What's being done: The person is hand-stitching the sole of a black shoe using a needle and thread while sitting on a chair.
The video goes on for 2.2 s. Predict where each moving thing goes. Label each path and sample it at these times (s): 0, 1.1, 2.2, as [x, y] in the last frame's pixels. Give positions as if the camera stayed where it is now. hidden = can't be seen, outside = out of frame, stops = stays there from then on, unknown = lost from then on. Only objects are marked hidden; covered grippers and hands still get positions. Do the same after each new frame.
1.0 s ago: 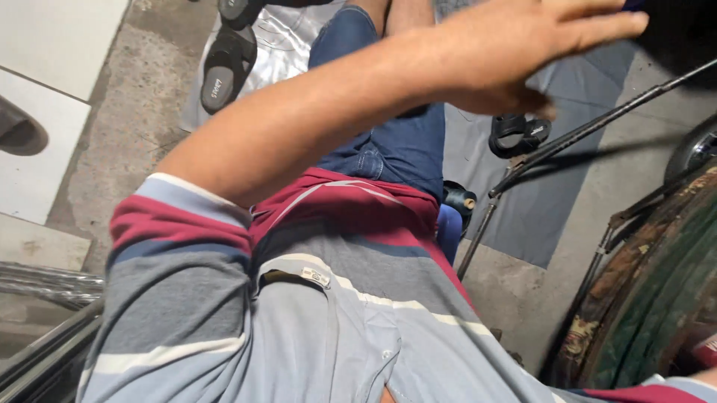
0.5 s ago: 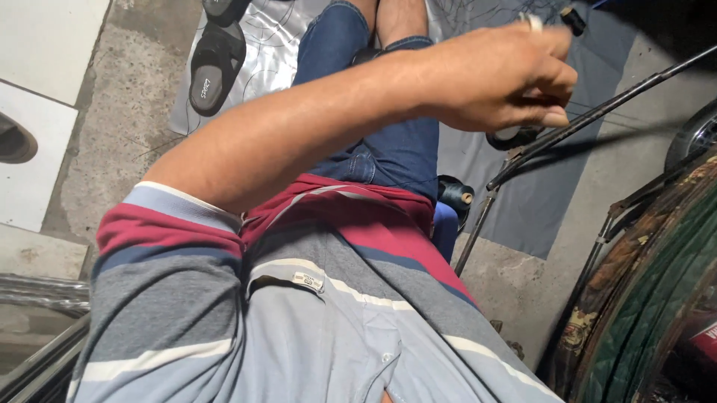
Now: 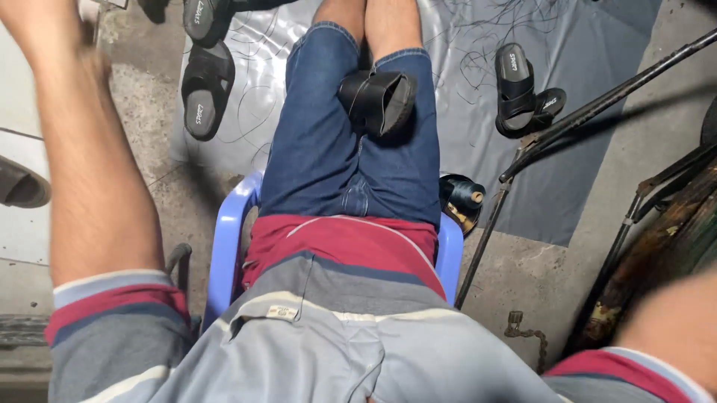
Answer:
black sandal with stitched sole: [378, 101] [371, 113] [373, 121]

